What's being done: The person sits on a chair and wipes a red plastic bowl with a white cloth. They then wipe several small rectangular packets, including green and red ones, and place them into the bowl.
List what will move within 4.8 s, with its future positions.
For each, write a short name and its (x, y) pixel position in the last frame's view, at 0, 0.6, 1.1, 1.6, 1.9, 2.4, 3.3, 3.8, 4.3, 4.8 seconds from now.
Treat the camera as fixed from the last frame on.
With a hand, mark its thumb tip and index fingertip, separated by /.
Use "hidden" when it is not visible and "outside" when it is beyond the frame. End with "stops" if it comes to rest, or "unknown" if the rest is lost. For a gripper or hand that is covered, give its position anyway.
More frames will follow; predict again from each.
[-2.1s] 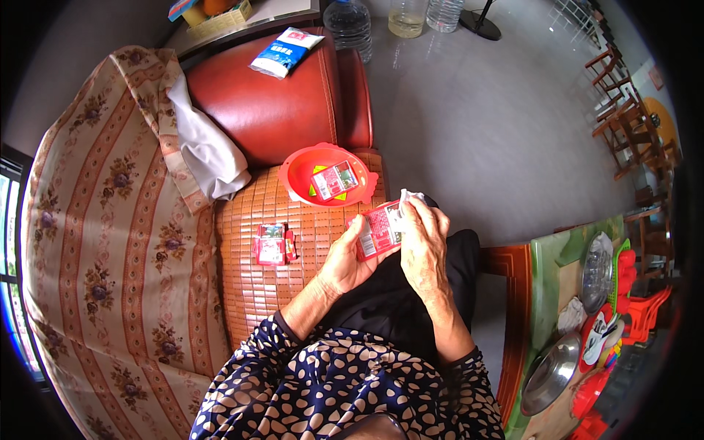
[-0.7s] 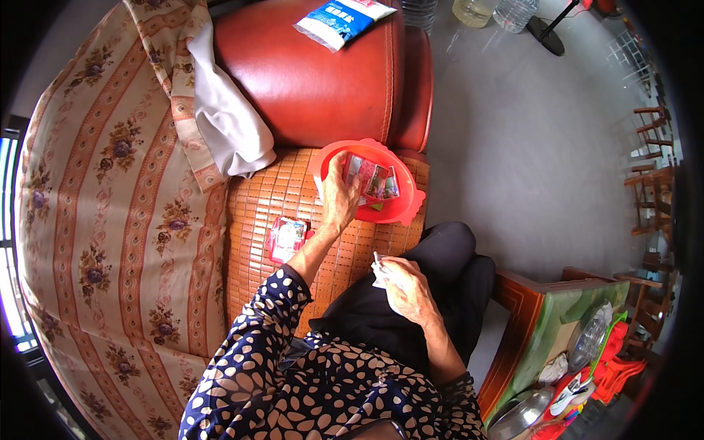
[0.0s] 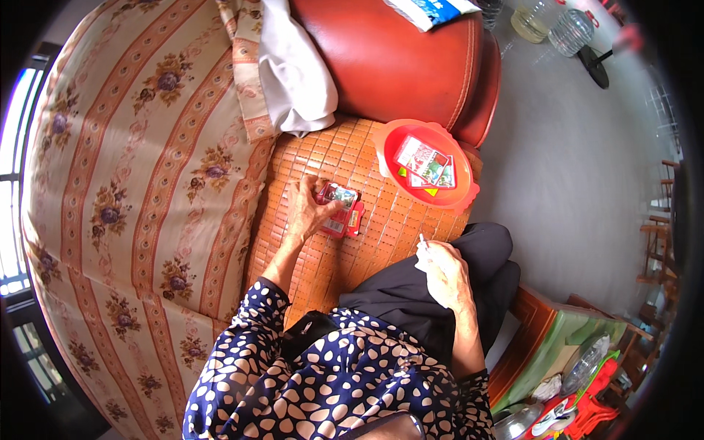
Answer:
red printed rectangular packet: (337, 209) (337, 208) (358, 215) (457, 281) (465, 285) (463, 275) (470, 274) (470, 261) (469, 261) (472, 273)
small crumpled white cloth: (425, 255) (428, 255) (439, 272) (440, 270) (480, 247) (464, 243) (493, 232) (444, 246) (448, 240) (462, 249)
left hand: (338, 202)/(317, 178) (344, 211)/(324, 182) (361, 199)/(362, 195) (430, 255)/(446, 237) (443, 257)/(458, 239) (439, 237)/(469, 232) (440, 235)/(472, 225) (420, 219)/(466, 223) (421, 218)/(466, 219) (439, 235)/(470, 230)
right hand: (431, 258)/(427, 246) (434, 259)/(430, 246) (449, 270)/(451, 252) (439, 280)/(446, 272) (474, 262)/(487, 246) (464, 258)/(471, 238) (490, 248)/(503, 230) (448, 261)/(449, 239) (450, 257)/(455, 236) (468, 267)/(473, 247)

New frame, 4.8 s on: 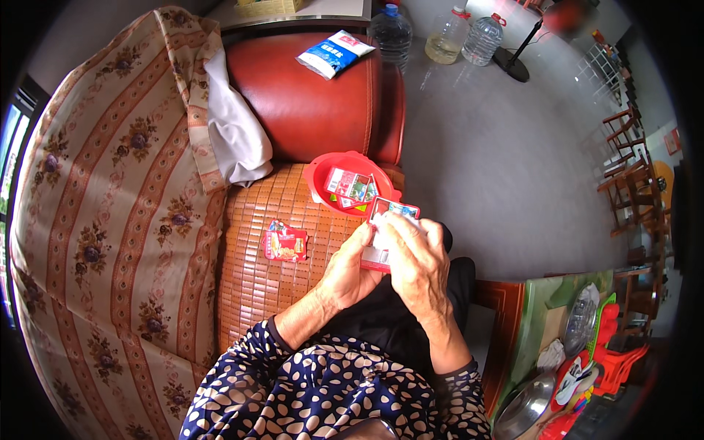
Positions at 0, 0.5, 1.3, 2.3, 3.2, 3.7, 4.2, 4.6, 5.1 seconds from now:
small crumpled white cloth: (383, 229) (390, 253) (385, 223) (403, 232) (390, 239) (413, 218) (368, 237) (413, 209) (381, 235)
left hand: (361, 224)/(390, 217) (361, 221)/(385, 211) (352, 214)/(395, 209) (376, 229)/(394, 213) (365, 215)/(397, 216) (378, 226)/(403, 213) (332, 213)/(395, 213) (357, 210)/(398, 205) (358, 213)/(390, 213)
right hand: (395, 245)/(389, 223) (396, 269)/(397, 243) (386, 246)/(385, 216) (403, 254)/(403, 229) (395, 256)/(396, 239) (417, 234)/(423, 214) (371, 257)/(370, 239) (412, 224)/(419, 205) (385, 249)/(389, 231)

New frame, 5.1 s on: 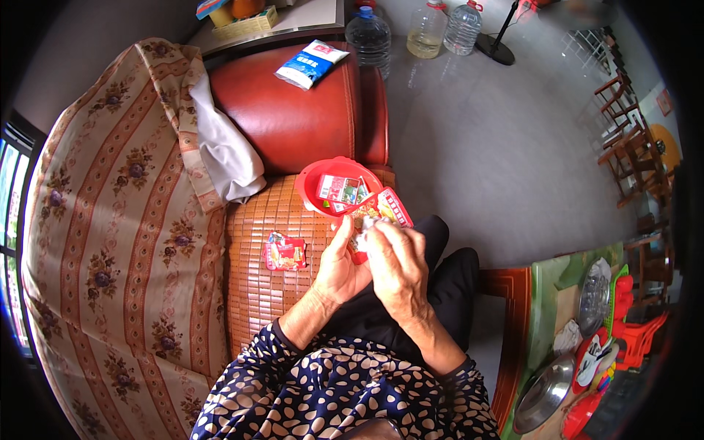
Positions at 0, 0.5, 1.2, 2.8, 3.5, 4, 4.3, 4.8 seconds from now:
red printed rectangular packet: (373, 222) (370, 223) (381, 238) (376, 229) (373, 227) (353, 214) (349, 198) (350, 193)
small crumpled white cloth: (366, 234) (366, 252) (391, 204) (360, 255) (368, 227) (359, 267) (357, 267) (355, 262)
left hand: (343, 215)/(375, 211) (336, 216)/(376, 212) (356, 227)/(383, 215) (329, 210)/(380, 206) (349, 221)/(376, 213) (342, 208)/(350, 200) (348, 198)/(340, 188) (340, 205)/(321, 180)
right hand: (373, 247)/(373, 230) (373, 268)/(371, 248) (393, 222)/(395, 201) (366, 273)/(360, 255) (373, 244)/(370, 228) (364, 274)/(358, 266) (363, 276)/(357, 266) (360, 267)/(355, 259)

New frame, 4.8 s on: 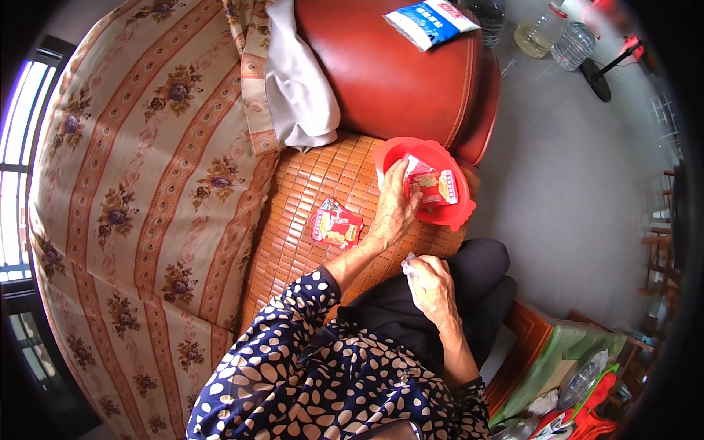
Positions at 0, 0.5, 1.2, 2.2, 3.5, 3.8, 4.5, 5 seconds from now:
red printed rectangular packet: (338, 227) (341, 226) (381, 261) (427, 284) (447, 279) stops
small crumpled white cloth: (409, 264) (411, 257) (416, 247) (432, 263) (447, 275) (454, 273) (437, 276) (434, 259)
left hand: (416, 195)/(405, 160) (346, 241)/(336, 210) (381, 239)/(385, 237) (414, 244)/(442, 248) (434, 242)/(457, 242) (433, 245)/(456, 244) (422, 237)/(455, 247) (414, 226)/(459, 238)
right hand: (412, 271)/(411, 262) (412, 261)/(411, 252) (413, 261)/(417, 250) (434, 274)/(434, 263) (446, 287)/(456, 274) (452, 286)/(463, 273) (435, 288)/(441, 274) (432, 280)/(434, 263)

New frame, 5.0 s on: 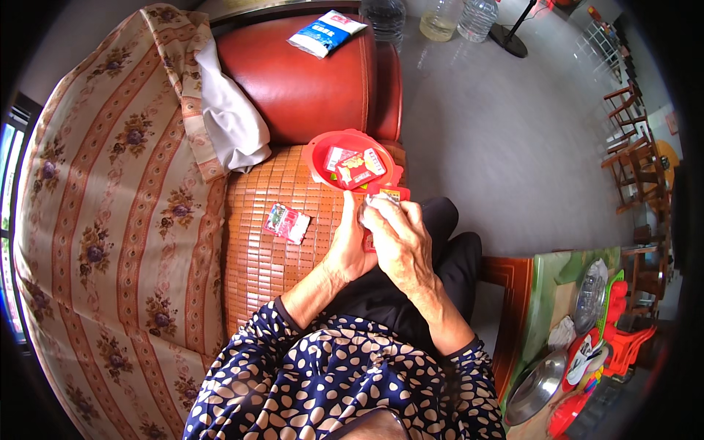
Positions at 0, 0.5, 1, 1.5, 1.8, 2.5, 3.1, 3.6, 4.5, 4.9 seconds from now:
red printed rectangular packet: (385, 219) (386, 220) (387, 219) (387, 219) (388, 220) (390, 218) (407, 215) (399, 220) (402, 218) (399, 212)
small crumpled white cloth: (370, 210) (395, 243) (381, 219) (374, 209) (372, 234) (383, 233) (426, 231) (405, 220) (412, 201) (399, 212)
left hand: (344, 190)/(390, 192) (370, 203)/(390, 200) (365, 202)/(394, 201) (349, 190)/(392, 194) (345, 191)/(391, 194) (367, 199)/(390, 197) (382, 206)/(385, 191) (385, 219)/(403, 206) (398, 247)/(408, 206) (368, 198)/(404, 195)
right hand: (375, 230)/(370, 213) (403, 254)/(396, 240) (389, 231)/(385, 216) (379, 225)/(374, 208) (380, 250)/(372, 233) (388, 249)/(385, 233) (410, 222)/(417, 213) (409, 235)/(411, 217) (413, 217)/(419, 201) (400, 230)/(403, 213)

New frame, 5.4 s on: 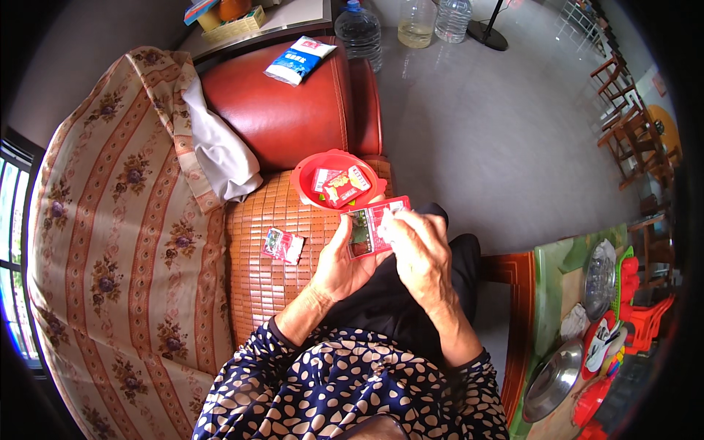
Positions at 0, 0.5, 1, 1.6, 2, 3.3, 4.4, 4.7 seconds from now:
small crumpled white cloth: (387, 224) (394, 249) (400, 212) (362, 231) (363, 235) (390, 205) (349, 237) (348, 247)
left hand: (342, 213)/(382, 201) (347, 218)/(384, 207) (349, 216)/(392, 209) (344, 217)/(385, 208) (320, 211)/(389, 206) (339, 213)/(377, 205) (315, 215)/(367, 212) (322, 212)/(364, 212)
right hand: (393, 239)/(392, 219) (401, 262)/(394, 247) (406, 228)/(405, 209) (371, 242)/(365, 225) (367, 259)/(359, 241) (389, 215)/(394, 204) (358, 261)/(344, 243) (361, 265)/(346, 249)

